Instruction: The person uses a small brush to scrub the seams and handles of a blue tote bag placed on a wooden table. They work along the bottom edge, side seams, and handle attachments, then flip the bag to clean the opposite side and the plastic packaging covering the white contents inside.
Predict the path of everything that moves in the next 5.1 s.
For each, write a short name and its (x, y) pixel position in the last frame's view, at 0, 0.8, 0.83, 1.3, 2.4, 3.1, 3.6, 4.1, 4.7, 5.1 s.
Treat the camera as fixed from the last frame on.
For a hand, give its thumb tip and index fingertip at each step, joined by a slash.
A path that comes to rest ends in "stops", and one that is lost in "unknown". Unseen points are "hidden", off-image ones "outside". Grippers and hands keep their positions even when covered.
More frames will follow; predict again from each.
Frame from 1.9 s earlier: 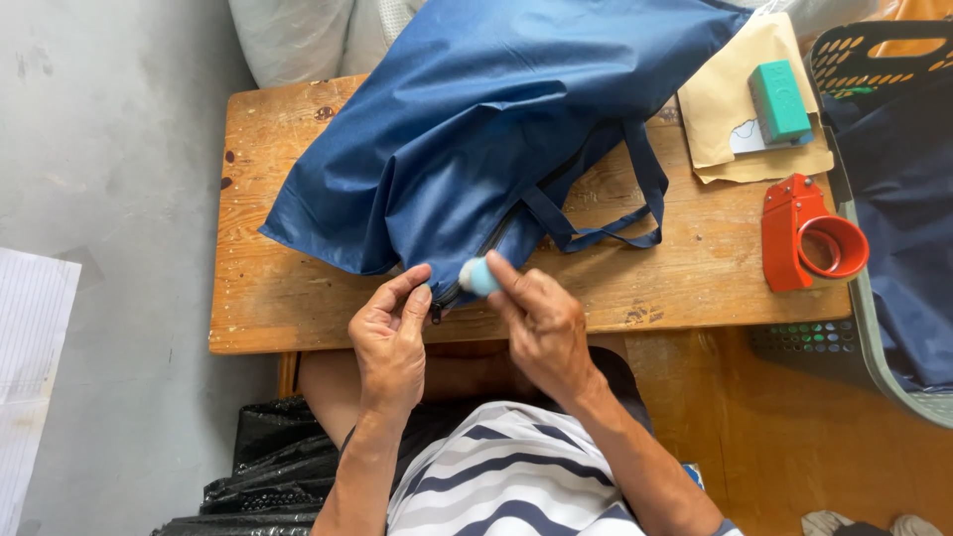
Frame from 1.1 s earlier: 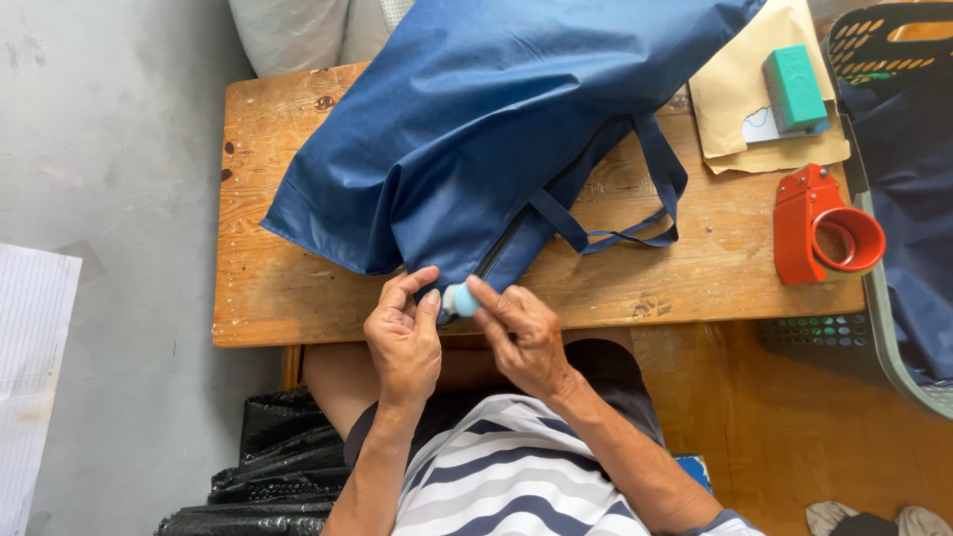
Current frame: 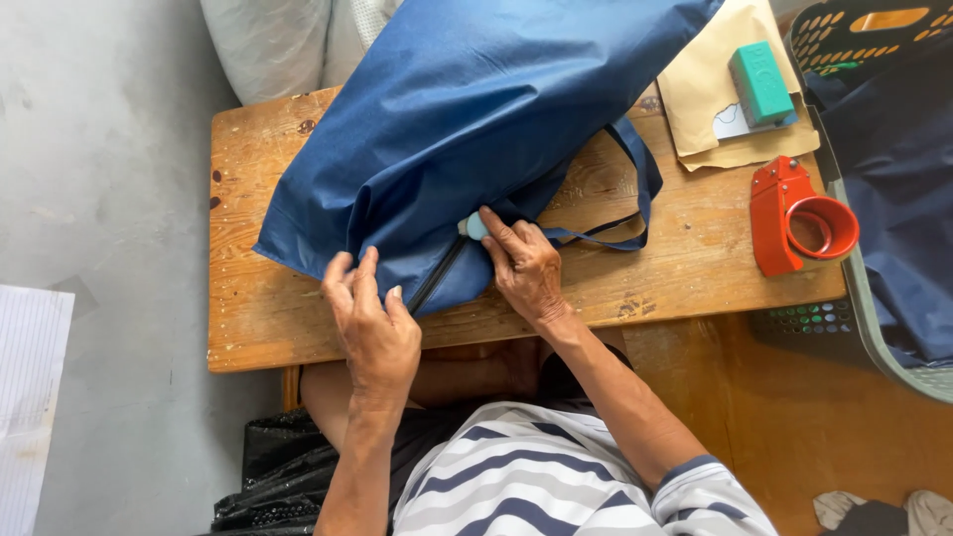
blue tote bag: (465, 122) (475, 114) (475, 114) (479, 114) (476, 112) (468, 121) (471, 119) (464, 116) (456, 114) (440, 117)
small light blue brush: (476, 226) (473, 226) (473, 226) (471, 226) (502, 209) (523, 182) (496, 198) (529, 154) (504, 161) (530, 95)
left hand: (394, 286)/(381, 250) (517, 206)/(523, 208) (517, 200)/(525, 205) (451, 193)/(432, 171) (476, 180)/(467, 159) (472, 174)/(464, 157) (462, 177)/(462, 155) (441, 119)/(470, 150) (474, 158)/(452, 156) (438, 159)/(423, 147)
right hand: (488, 239)/(482, 211) (486, 248)/(482, 246) (485, 245)/(480, 244) (483, 243)/(475, 218) (507, 226)/(513, 200) (521, 202)/(524, 173) (509, 203)/(511, 176) (533, 166)/(539, 140) (513, 173)/(514, 145) (519, 110)/(536, 76)

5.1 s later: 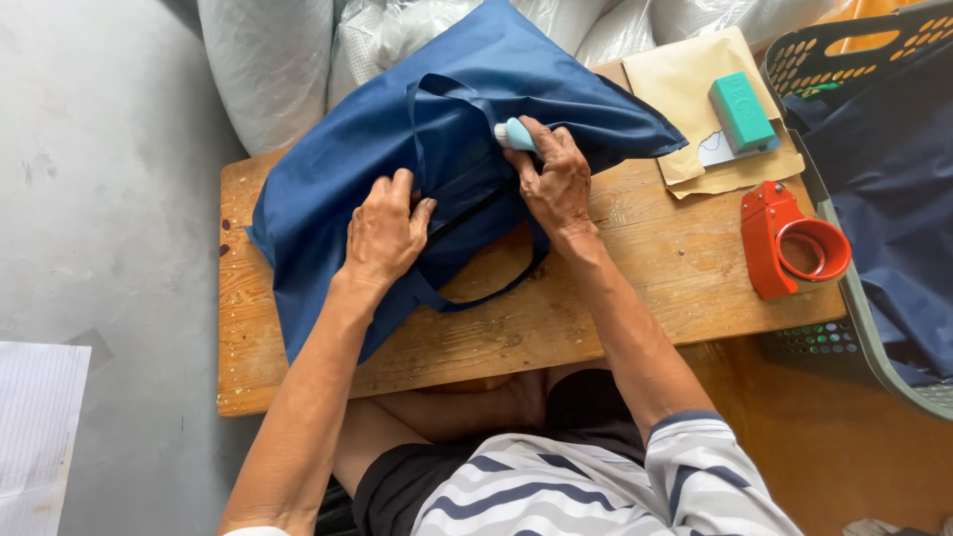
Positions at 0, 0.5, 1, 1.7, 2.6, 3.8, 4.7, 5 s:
blue tote bag: (432, 161) (429, 162) (430, 161) (433, 158) (423, 170) (426, 161) (414, 164) (412, 165)
small light blue brush: (517, 136) (505, 177) (511, 179) (534, 156) (597, 127) (592, 136) (593, 94) (588, 123)
left hand: (431, 200)/(417, 189) (452, 179)/(463, 167) (452, 183)/(465, 164) (473, 181)/(460, 157) (540, 110)/(525, 107) (580, 117)/(584, 111) (574, 126)/(564, 141) (570, 131)/(570, 138)
right hand: (507, 150)/(521, 118) (509, 190)/(513, 155) (519, 189)/(522, 166) (539, 168)/(547, 146) (583, 140)/(598, 118) (587, 145)/(601, 120) (601, 100)/(617, 73) (590, 130)/(598, 113)

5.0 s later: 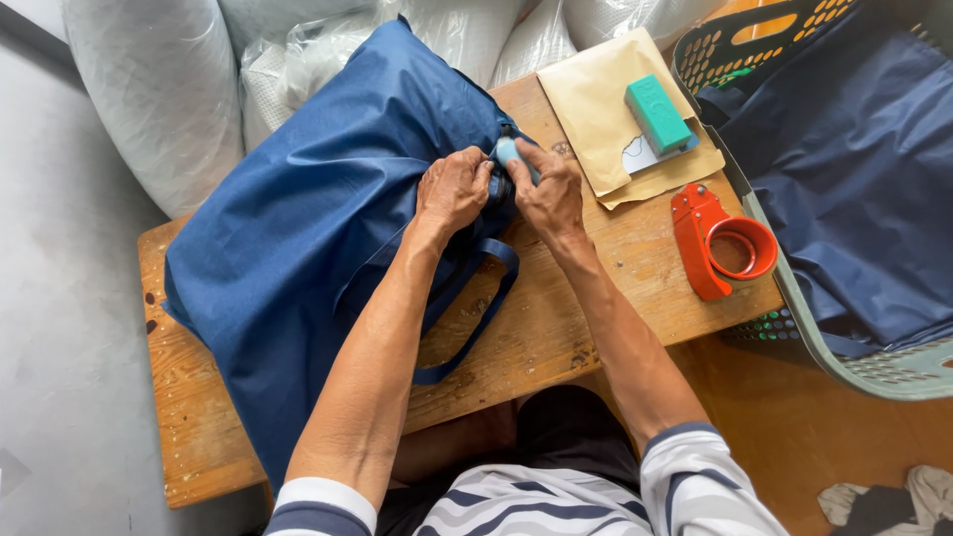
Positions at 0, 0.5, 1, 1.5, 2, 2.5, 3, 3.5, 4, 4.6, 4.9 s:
blue tote bag: (331, 220) (333, 219) (335, 220) (337, 222) (349, 219) (358, 215) (365, 193) (339, 217) stops
small light blue brush: (508, 152) (490, 208) (468, 228) (462, 230) (577, 257) (473, 246) (465, 275) (452, 310) (376, 356) (352, 377) (346, 342)
left hand: (488, 164)/(491, 169) (488, 156)/(486, 163) (486, 140)/(482, 153) (487, 141)/(477, 159) (506, 297)/(495, 241) (353, 306)/(248, 276) (333, 266)/(241, 213) (378, 348)/(356, 350) (350, 351)/(343, 358) (385, 382)/(373, 377) (381, 379)/(368, 379)
right hand: (510, 159)/(516, 140) (492, 211)/(493, 190) (470, 237)/(471, 214) (468, 242)/(464, 226) (586, 278)/(572, 247) (463, 263)/(477, 208) (472, 290)/(469, 268) (448, 330)/(455, 301) (392, 364)/(381, 337) (363, 373)/(349, 368) (356, 349)/(347, 343)

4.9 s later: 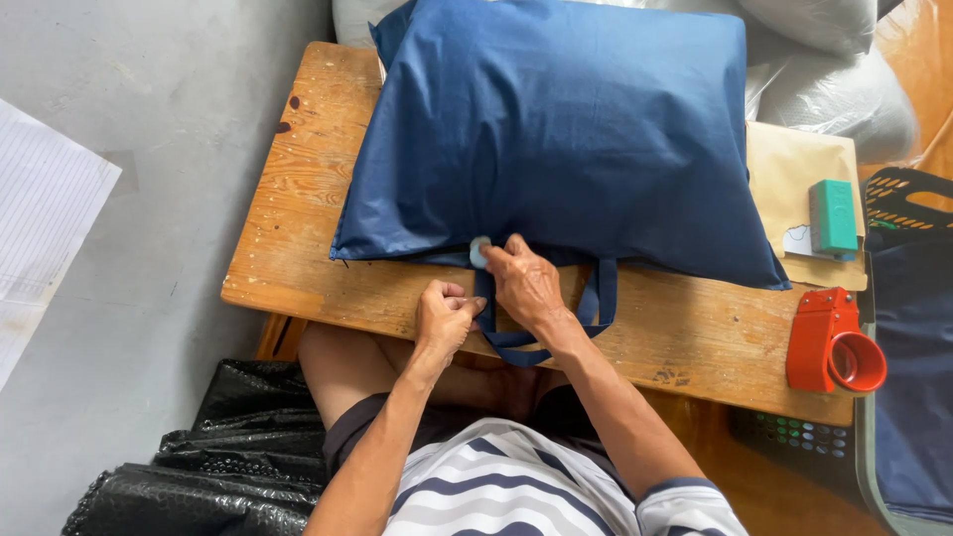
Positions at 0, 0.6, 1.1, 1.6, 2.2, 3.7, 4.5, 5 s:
blue tote bag: (554, 143) (562, 148) (563, 154) (567, 157) (566, 156) (563, 161) (569, 159) (571, 158)
small light blue brush: (481, 252) (487, 255) (485, 310) (499, 350) (568, 331) (534, 332) (546, 336) (560, 336)
left hand: (481, 300)/(461, 294) (482, 302)/(464, 294) (481, 265)/(504, 253) (488, 273)/(504, 260) (502, 291)/(503, 292) (517, 322)/(522, 312) (523, 324)/(518, 320) (534, 329)/(519, 318)
right hand: (487, 262)/(480, 253) (496, 267)/(489, 253) (498, 314)/(492, 309) (519, 355)/(513, 349) (592, 328)/(589, 335) (541, 351)/(529, 332) (557, 354)/(554, 330) (566, 352)/(561, 332)

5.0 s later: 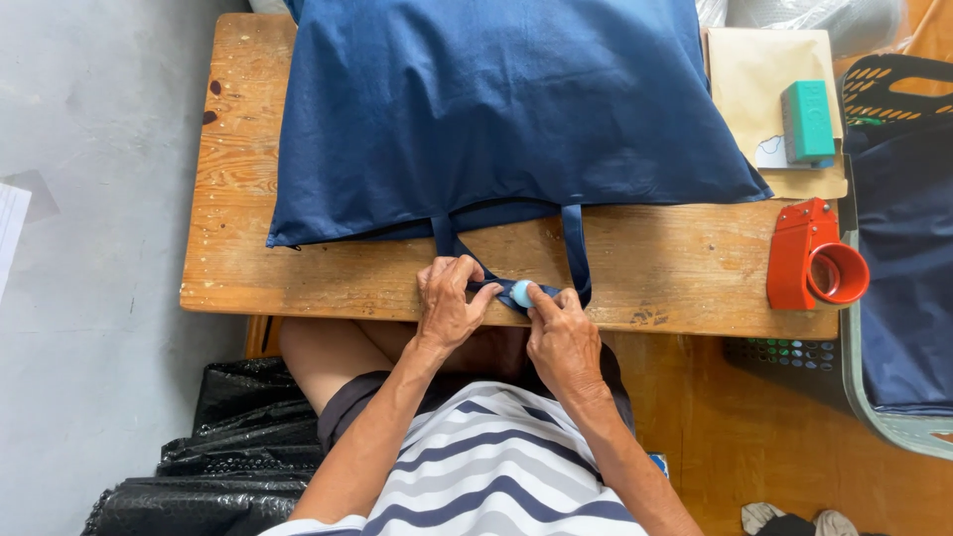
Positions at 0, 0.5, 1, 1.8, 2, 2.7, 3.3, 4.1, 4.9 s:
small light blue brush: (524, 293) (524, 291) (518, 282) (550, 284) (519, 292) (511, 280) (515, 261) (526, 232) (524, 230)
left hand: (498, 290)/(480, 282) (501, 289)/(490, 277) (500, 288)/(498, 277) (529, 292)/(519, 286) (508, 306)/(498, 303) (488, 311)/(490, 305) (486, 315)/(501, 292) stops
right hand: (532, 309)/(525, 289) (533, 304)/(526, 285) (538, 299)/(529, 278) (561, 299)/(553, 281) (533, 309)/(524, 291) (527, 289)/(512, 276) (528, 270)/(514, 258) (539, 233)/(535, 232) (537, 241)/(527, 229)

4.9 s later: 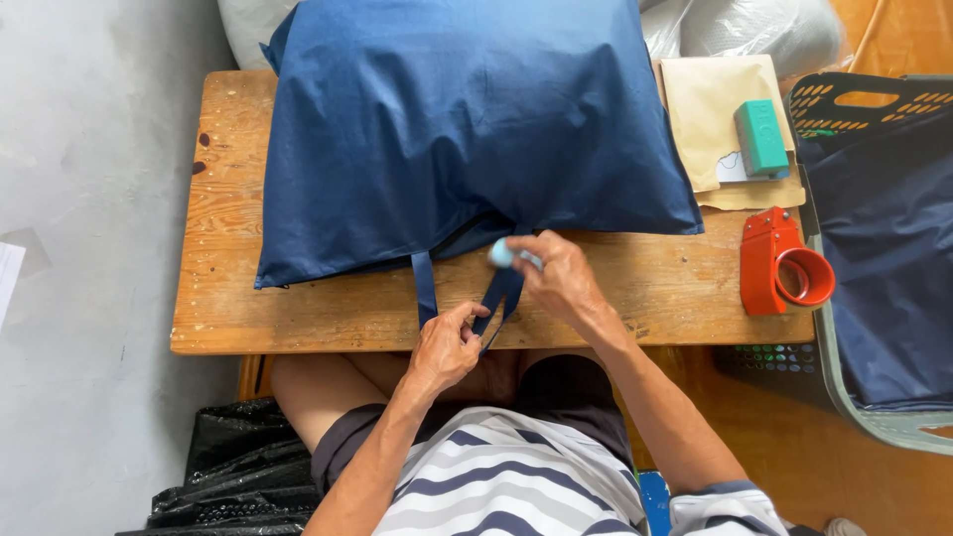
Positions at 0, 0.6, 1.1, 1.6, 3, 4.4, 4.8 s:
blue tote bag: (465, 128) (470, 128) (479, 131) (497, 122) (457, 117) (453, 115) (444, 117)
small light blue brush: (505, 253) (519, 268) (491, 315) (571, 266) (493, 140) (427, 64) (459, 90)
left hand: (475, 341)/(487, 315) (490, 340)/(489, 316) (491, 342)/(491, 325) (446, 237)/(449, 232) (434, 64)/(426, 71) (423, 68)/(422, 76) (436, 72)/(437, 87)
right hand: (518, 263)/(507, 252) (529, 280)/(520, 260) (505, 308)/(495, 300) (581, 276)/(576, 256) (507, 150)/(495, 136) (442, 78)/(433, 58) (472, 108)/(465, 78)

